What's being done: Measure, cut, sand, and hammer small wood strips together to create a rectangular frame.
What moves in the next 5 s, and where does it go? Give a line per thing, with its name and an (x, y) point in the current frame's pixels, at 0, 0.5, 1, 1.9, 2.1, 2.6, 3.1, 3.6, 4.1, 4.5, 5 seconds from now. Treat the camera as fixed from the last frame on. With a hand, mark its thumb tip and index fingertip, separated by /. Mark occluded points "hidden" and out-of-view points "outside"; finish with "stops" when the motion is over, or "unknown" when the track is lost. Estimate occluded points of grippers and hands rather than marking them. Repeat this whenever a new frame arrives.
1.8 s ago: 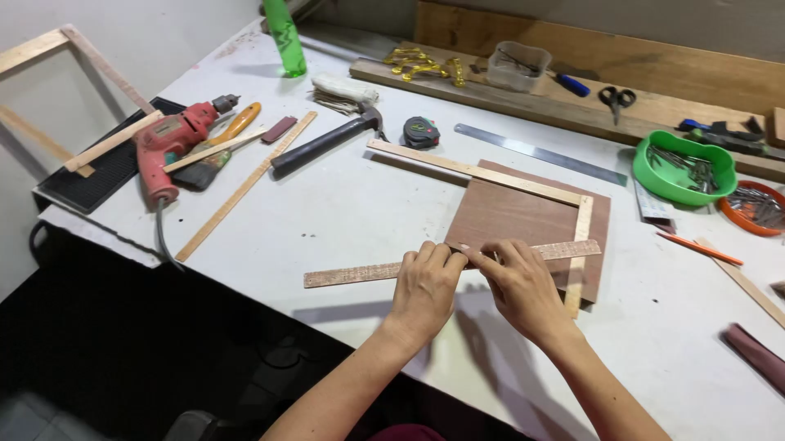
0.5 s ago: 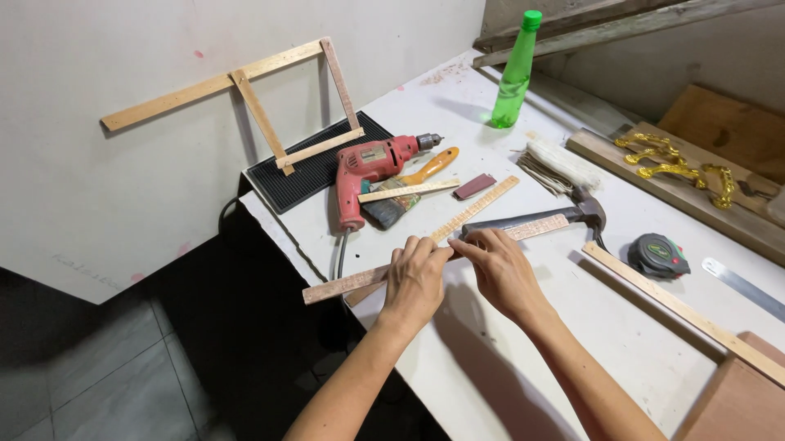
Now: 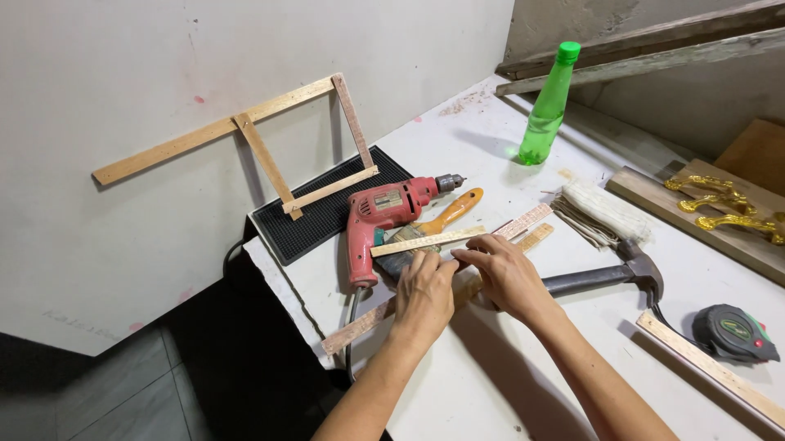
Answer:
reddish speckled wood strip: (442, 277) (436, 280) (433, 281) (378, 239) stops
left hand: (446, 279)/(454, 264) (448, 272)/(452, 259) (463, 288)/(466, 276) (581, 423)/(587, 412) outside outside outside (534, 394)/(536, 382) (626, 371)/(629, 363) outside outside
right hand: (484, 270)/(456, 252) (477, 263)/(455, 247) (478, 288)/(468, 261) outside/(600, 405) outside outside outside (566, 417)/(553, 385) (653, 397)/(649, 363) outside outside

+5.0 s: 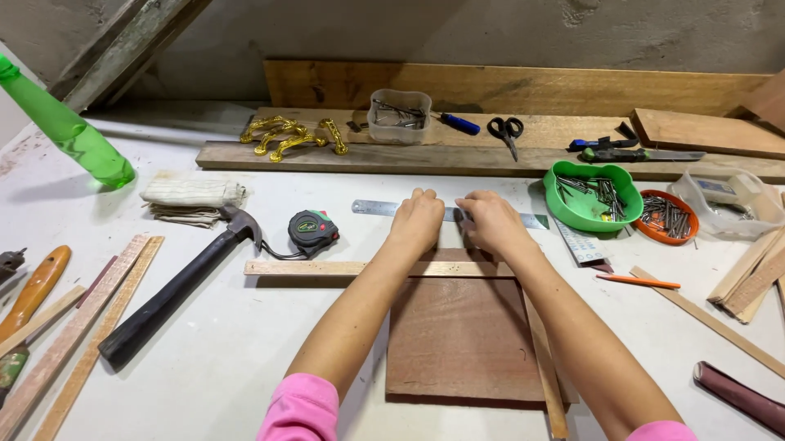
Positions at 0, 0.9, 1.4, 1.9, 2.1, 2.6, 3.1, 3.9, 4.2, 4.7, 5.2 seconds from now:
steel ruler: (450, 214) (455, 202) (393, 367) (381, 414) (382, 415) (371, 412) stops
square brown plywood board: (472, 325) (472, 325) (472, 325) (472, 325) (472, 325) (484, 308) (489, 282) (498, 269) stops
left hand: (427, 218)/(432, 215) (422, 203)/(447, 188) (351, 390)/(369, 374) (348, 427)/(359, 420) (378, 418)/(381, 393) (423, 400)/(416, 352) (431, 363)/(425, 324) (359, 364)/(355, 337) (249, 385)/(246, 360) (98, 440)/(91, 419) outside
right hand: (468, 223)/(459, 202) (483, 203)/(471, 195) (395, 410)/(400, 381) outside/(389, 424) (404, 433)/(408, 401) (444, 403)/(434, 358) (455, 367)/(443, 328) (374, 372)/(362, 336) (271, 397)/(249, 364) (127, 438)/(94, 417) outside

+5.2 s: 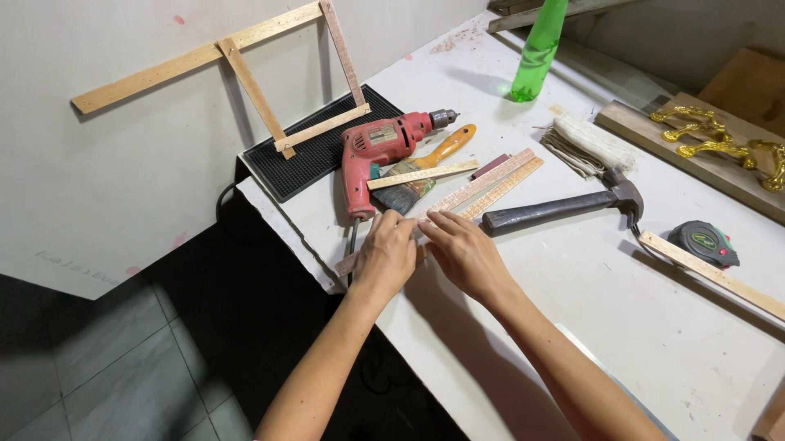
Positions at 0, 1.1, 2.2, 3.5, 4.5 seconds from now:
reddish speckled wood strip: (438, 208) (451, 217) (707, 325) outside outside
left hand: (412, 241)/(414, 221) (421, 244)/(424, 224) (608, 309)/(636, 295) (696, 393)/(725, 392) (737, 433)/(759, 409)
right hand: (431, 248)/(423, 222) (445, 235)/(432, 215) (665, 328)/(657, 301) (749, 437)/(755, 408) outside/(780, 423)

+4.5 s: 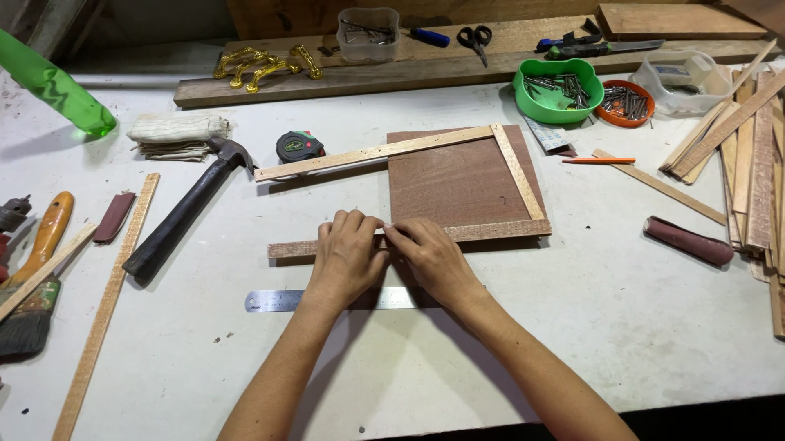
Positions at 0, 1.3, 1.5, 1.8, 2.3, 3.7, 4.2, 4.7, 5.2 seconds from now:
reddish speckled wood strip: (411, 240) (398, 246) (397, 242) (389, 236) (378, 232) (389, 232) (390, 232) (389, 231) (398, 234)
left hand: (382, 252)/(377, 229) (490, 230)/(491, 222) (487, 233)/(491, 225) (479, 235)/(483, 226) (465, 232)/(471, 225) (486, 215)/(484, 205) (490, 224)/(485, 217) (473, 237)/(479, 213) (456, 224)/(458, 208)
right hand: (398, 251)/(388, 227) (533, 244)/(527, 204) (538, 237)/(532, 194) (533, 240)/(531, 190) (530, 232)/(529, 182) (527, 227)/(521, 208) (526, 232)/(519, 211) (513, 233)/(513, 205) (480, 235)/(478, 204)

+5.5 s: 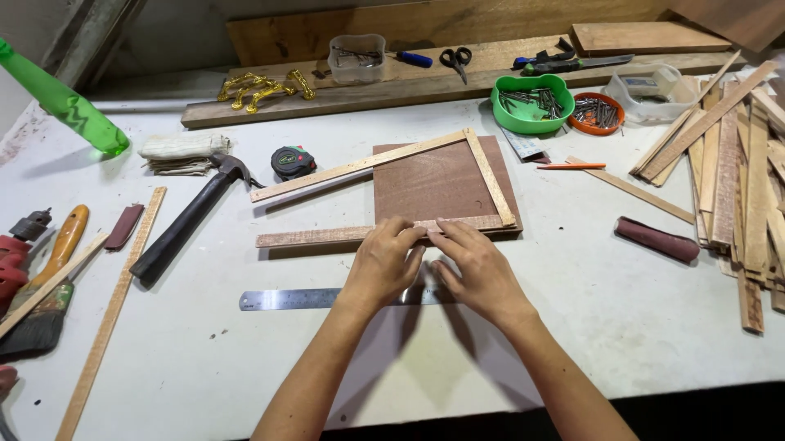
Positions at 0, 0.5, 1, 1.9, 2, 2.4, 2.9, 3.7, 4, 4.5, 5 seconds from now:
steel ruler: (350, 296) (350, 296) (350, 296) (350, 296) (350, 296) (350, 296) (350, 296) (361, 300) (371, 283) (452, 240) (478, 231)
left hand: (421, 249)/(422, 233) (424, 296)/(427, 277) (463, 256)/(466, 239) (491, 199)/(496, 184) (490, 195)/(495, 180) (469, 187)/(471, 175) (406, 269)/(403, 253) (396, 304)/(400, 284) (415, 262)/(421, 254) (460, 180)/(455, 151) (465, 167)/(452, 149)
right hand: (436, 264)/(434, 232) (439, 313)/(435, 275) (476, 268)/(474, 239) (509, 208)/(506, 186) (506, 204)/(503, 183) (485, 193)/(481, 173) (417, 264)/(415, 250) (416, 305)/(420, 289) (447, 260)/(439, 253) (506, 160)/(502, 135) (487, 176)/(480, 144)

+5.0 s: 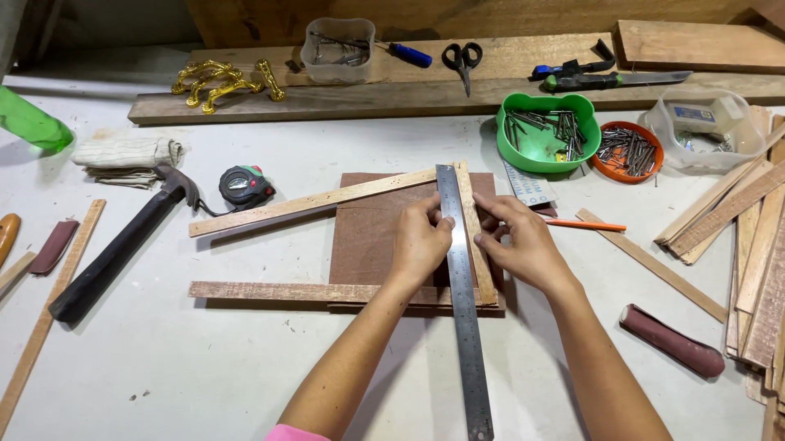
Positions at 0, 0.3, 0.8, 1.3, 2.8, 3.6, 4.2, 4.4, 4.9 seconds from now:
steel ruler: (462, 294) (466, 289) (459, 285) (463, 284) (461, 281) (343, 306) (320, 196) (330, 155) (343, 147)
left hand: (450, 220)/(439, 192) (451, 214)/(440, 189) (448, 213)/(435, 191) (449, 213)/(434, 189) (448, 216)/(436, 188) (380, 268)/(373, 256) (329, 203)/(347, 179) (336, 162)/(355, 141) (350, 152)/(366, 134)
right hand: (476, 239)/(472, 195) (475, 240)/(470, 204) (474, 240)/(468, 206) (472, 240)/(467, 206) (474, 237)/(469, 206) (395, 296)/(370, 248) (375, 203)/(360, 177) (384, 161)/(368, 140) (393, 150)/(376, 131)

